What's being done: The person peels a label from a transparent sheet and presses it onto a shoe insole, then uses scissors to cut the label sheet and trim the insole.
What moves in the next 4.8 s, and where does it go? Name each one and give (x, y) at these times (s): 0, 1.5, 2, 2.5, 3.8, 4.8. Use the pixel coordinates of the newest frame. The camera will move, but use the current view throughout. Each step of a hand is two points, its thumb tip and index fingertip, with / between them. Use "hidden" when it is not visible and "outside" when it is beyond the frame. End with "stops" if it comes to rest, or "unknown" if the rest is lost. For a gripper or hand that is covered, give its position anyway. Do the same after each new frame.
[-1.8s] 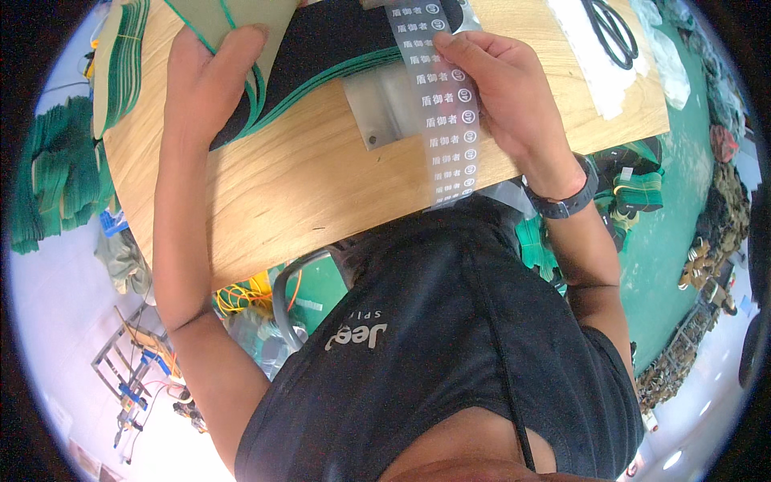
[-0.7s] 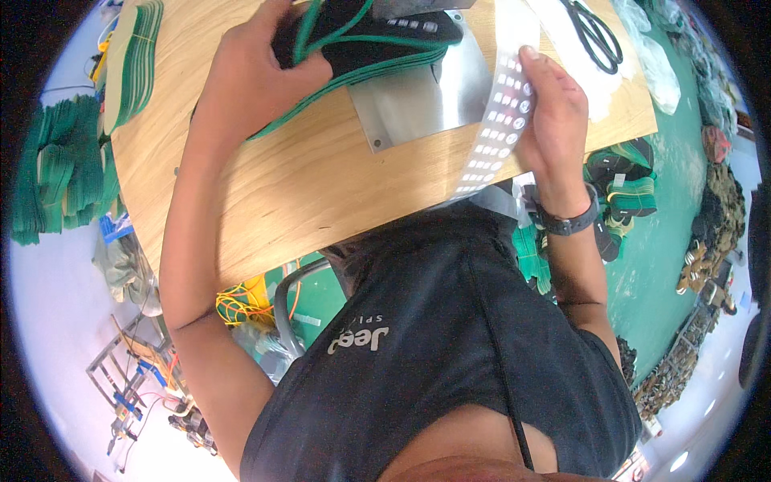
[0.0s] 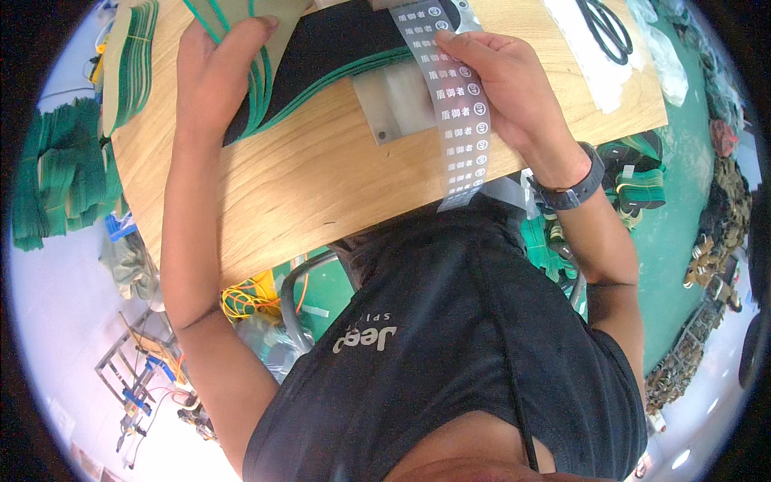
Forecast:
transparent label strip: (455, 102) (447, 115) (445, 123) (451, 122) (444, 119) (477, 99)
stack of green-edged black insoles: (279, 63) (274, 65) (310, 52) (326, 42) (269, 69) (301, 36)
left hand: (243, 25)/(243, 7) (236, 29)/(225, 8) (287, 49)/(275, 36) (367, 63)/(340, 5) (231, 32)/(211, 15) (309, 41)/(296, 24)
right hand: (442, 35)/(431, 58) (445, 45)/(437, 67) (437, 45)/(434, 76) (460, 37)/(449, 63) (440, 48)/(447, 79) (507, 34)/(488, 52)

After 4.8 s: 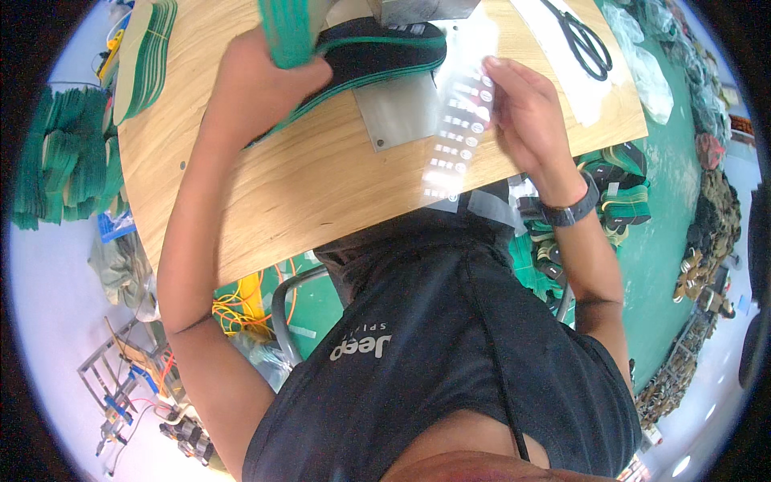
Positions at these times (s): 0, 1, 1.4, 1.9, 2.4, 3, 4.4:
transparent label strip: (465, 114) (432, 136) (428, 134) (437, 120) (437, 127) (428, 131) (429, 127)
stack of green-edged black insoles: (311, 51) (302, 60) (315, 48) (267, 67) (265, 74) (315, 57) (252, 72)
left hand: (318, 55)/(307, 39) (294, 67)/(273, 45) (333, 77)/(312, 49) (254, 50)/(241, 27) (250, 48)/(232, 27) (340, 86)/(326, 23) (255, 48)/(227, 28)
right hand: (493, 55)/(475, 72) (429, 68)/(434, 99) (428, 69)/(430, 98) (431, 64)/(439, 92) (430, 67)/(445, 97) (437, 68)/(437, 97) (430, 71)/(447, 103)

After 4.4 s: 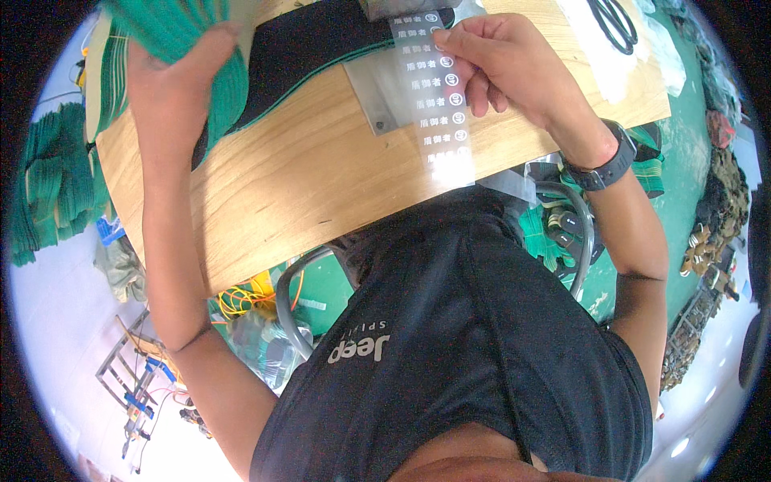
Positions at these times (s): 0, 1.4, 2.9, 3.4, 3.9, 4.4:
transparent label strip: (436, 99) (436, 77) (430, 90) (427, 96) (431, 72) (432, 80)
stack of green-edged black insoles: (223, 54) (205, 50) (209, 49) (215, 47) (207, 50) (218, 43)
left hand: (222, 27)/(189, 12) (195, 33)/(182, 27) (206, 46)/(189, 40) (213, 51)/(186, 32) (205, 31)/(186, 28) (224, 34)/(195, 8)
right hand: (435, 35)/(458, 71) (437, 30)/(454, 63) (446, 30)/(456, 64) (447, 41)/(449, 74) (455, 34)/(448, 59) (451, 40)/(449, 65)

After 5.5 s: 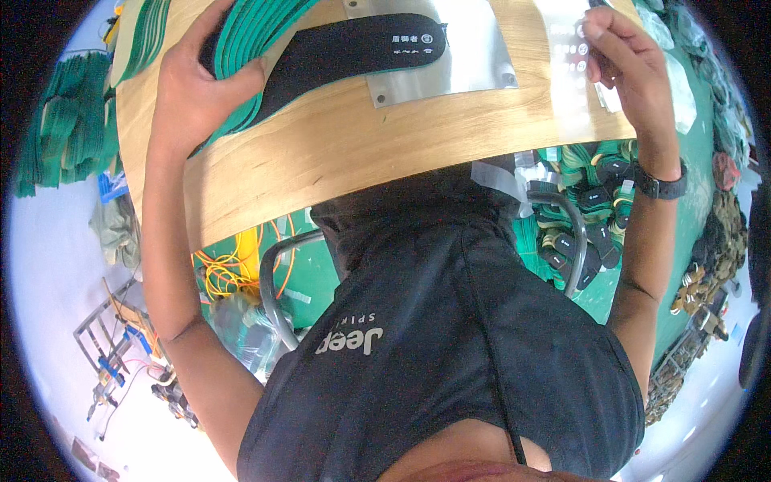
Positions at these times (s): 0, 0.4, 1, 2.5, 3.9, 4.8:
transparent label strip: (569, 60) (559, 75) stops
stack of green-edged black insoles: (251, 42) (175, 25) (591, 185) (636, 33) hidden hidden
single black insole with white logo: (328, 60) (328, 60) (328, 60) (328, 60) (356, 84) (344, 130)
black-handled scissors: (600, 5) (600, 5) (600, 5) (600, 5) (651, 117) (476, 195)
left hand: (243, 63)/(228, 13) (175, 79)/(149, 52) (535, 171)/(633, 180) unknown
right hand: (594, 29)/(579, 26) (625, 18)/(620, 19) (609, 225)/(601, 124) outside (646, 44)/(637, 5) (455, 149)/(428, 114)

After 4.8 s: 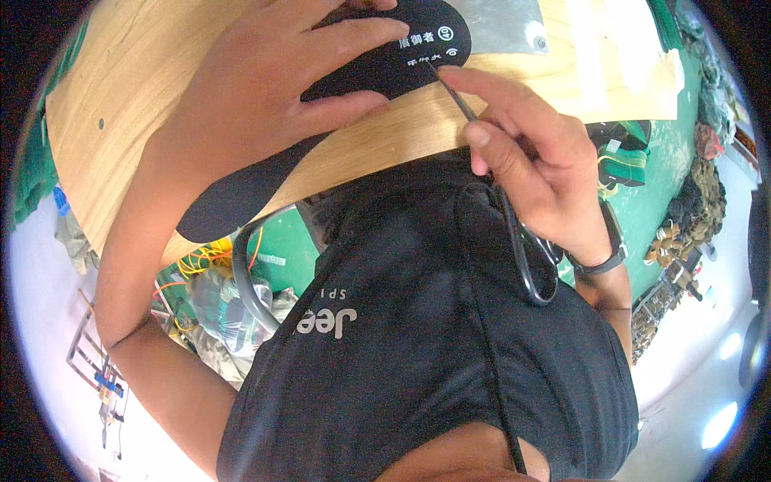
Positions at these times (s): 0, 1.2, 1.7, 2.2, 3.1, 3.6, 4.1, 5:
black-handled scissors: (500, 187) (505, 189) (477, 205) (492, 189) (493, 187) (474, 195) (487, 184) (478, 195)
left hand: (370, 97)/(405, 24) (370, 94)/(396, 31) (365, 92)/(396, 32) (364, 93)/(394, 32) (372, 100)/(389, 31) (369, 104)/(389, 32) (369, 101)/(400, 29) (366, 100)/(390, 29)
right hand: (474, 126)/(439, 77) (470, 114)/(432, 75) (462, 122)/(421, 80) (461, 119)/(427, 75) (467, 114)/(439, 67) (449, 123)/(416, 79) (467, 117)/(435, 68) (461, 114)/(430, 66)

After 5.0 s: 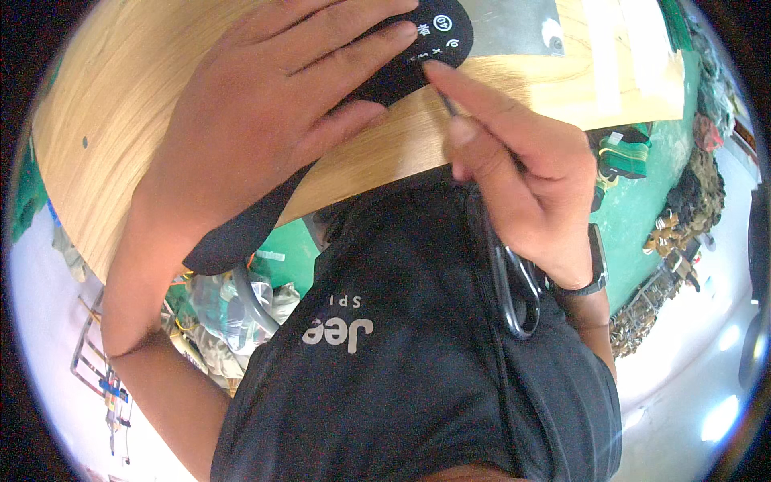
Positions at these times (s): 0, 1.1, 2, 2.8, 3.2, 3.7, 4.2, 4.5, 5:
single black insole with white logo: (337, 111) (338, 115) (331, 120) stops
black-handled scissors: (489, 207) (498, 193) (478, 207) (472, 216) (504, 198) (475, 218) (504, 192) (479, 210) (487, 200)
left hand: (367, 104)/(393, 26) (369, 107)/(392, 26) (374, 109)/(395, 27) (380, 117)/(398, 29) (378, 103)/(394, 23) (378, 109)/(401, 24) (370, 104)/(389, 26) (371, 108)/(390, 25) (365, 119)/(380, 35)
right hand: (472, 121)/(439, 67) (483, 112)/(457, 56) (463, 119)/(432, 66) (457, 131)/(424, 78) (488, 117)/(451, 60) (457, 127)/(426, 74) (486, 116)/(454, 63) (455, 126)/(424, 77) (469, 117)/(440, 67)

